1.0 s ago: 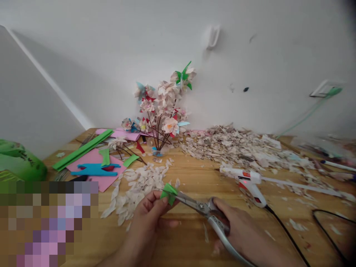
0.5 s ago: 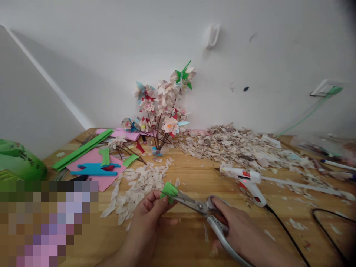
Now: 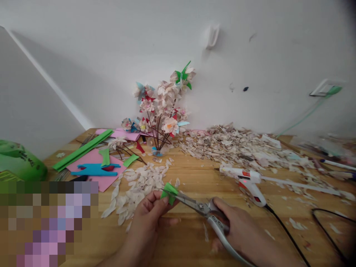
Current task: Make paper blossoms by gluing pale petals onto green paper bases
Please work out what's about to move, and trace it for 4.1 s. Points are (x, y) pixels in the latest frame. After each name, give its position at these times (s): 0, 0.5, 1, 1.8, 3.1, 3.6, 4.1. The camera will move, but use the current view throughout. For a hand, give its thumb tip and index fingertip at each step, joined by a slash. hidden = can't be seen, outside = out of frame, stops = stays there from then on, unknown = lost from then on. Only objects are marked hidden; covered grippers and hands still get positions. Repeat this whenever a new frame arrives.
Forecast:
right hand: (211, 244)/(213, 219) (213, 251)/(213, 220) (213, 252)/(210, 217) (210, 247)/(210, 218) (209, 244)/(211, 219) (212, 246)/(210, 221) (213, 253)/(208, 213)

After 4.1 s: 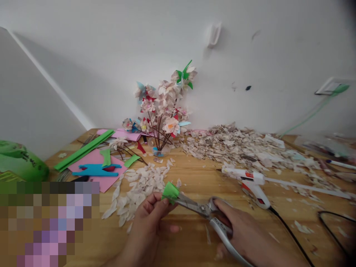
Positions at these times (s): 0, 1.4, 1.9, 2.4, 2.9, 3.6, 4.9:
right hand: (216, 256)/(210, 215) (216, 252)/(211, 215) (213, 255)/(213, 219) (211, 241)/(216, 220) (212, 245)/(216, 222) (213, 252)/(212, 218) (212, 253)/(212, 222)

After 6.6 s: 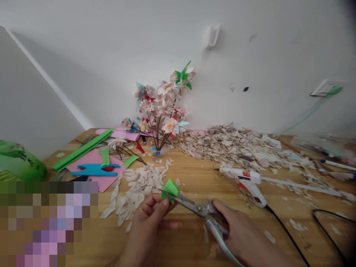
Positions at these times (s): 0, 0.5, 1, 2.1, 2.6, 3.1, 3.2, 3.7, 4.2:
right hand: (208, 247)/(213, 224) (212, 258)/(211, 219) (208, 248)/(212, 222) (213, 250)/(209, 216) (211, 251)/(208, 216) (211, 257)/(209, 219) (211, 256)/(210, 220) (213, 255)/(212, 223) (212, 259)/(210, 218)

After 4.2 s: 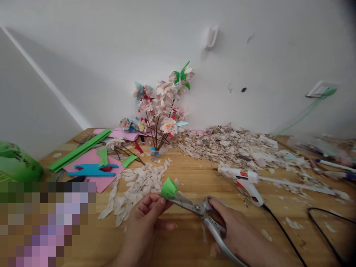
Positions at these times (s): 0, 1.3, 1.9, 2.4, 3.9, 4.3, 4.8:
left hand: (168, 197)/(164, 202) (168, 196)/(165, 199) (170, 197)/(165, 203) (171, 198)/(167, 200) (167, 196)/(164, 196) stops
right hand: (210, 258)/(208, 217) (212, 250)/(208, 216) (209, 254)/(205, 215) (209, 256)/(208, 219) (208, 254)/(208, 218) (209, 256)/(210, 220) (208, 249)/(208, 214)

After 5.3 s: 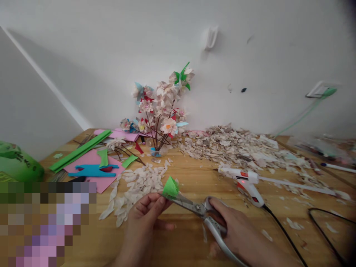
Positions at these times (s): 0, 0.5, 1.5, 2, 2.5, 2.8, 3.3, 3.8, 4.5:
silver scissors: (202, 210) (203, 211) (203, 210) (202, 210) (202, 211) (203, 208) (207, 190) (210, 187) (206, 179)
small folded green paper piece: (171, 188) (171, 188) (171, 187) (171, 187) (171, 186) (167, 184) (165, 186) (182, 205) (190, 219)
left hand: (169, 196)/(165, 199) (169, 197)/(166, 197) (169, 197)/(166, 200) (168, 197)/(165, 198) (167, 196)/(167, 197) (163, 192)/(164, 193) (162, 190)/(159, 193) (180, 208)/(172, 212) (186, 217)/(179, 220)
right hand: (209, 258)/(208, 217) (209, 255)/(212, 222) (210, 256)/(207, 216) (209, 255)/(212, 220) (208, 250)/(213, 221) (210, 246)/(208, 210) (214, 205)/(217, 200) (212, 197)/(215, 194) (212, 192)/(212, 186)

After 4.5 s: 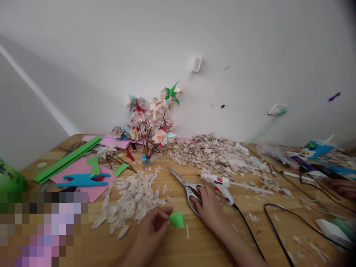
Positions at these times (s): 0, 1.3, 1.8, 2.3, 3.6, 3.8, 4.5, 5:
small folded green paper piece: (177, 220) (165, 203) (165, 203) (164, 203) (172, 211) (168, 208) stops
left hand: (174, 219)/(167, 223) (163, 204)/(158, 208) (163, 204)/(159, 209) (163, 206)/(158, 209) (170, 215)/(166, 214) (171, 214)/(163, 199) (170, 213)/(161, 196) (165, 217)/(162, 196)

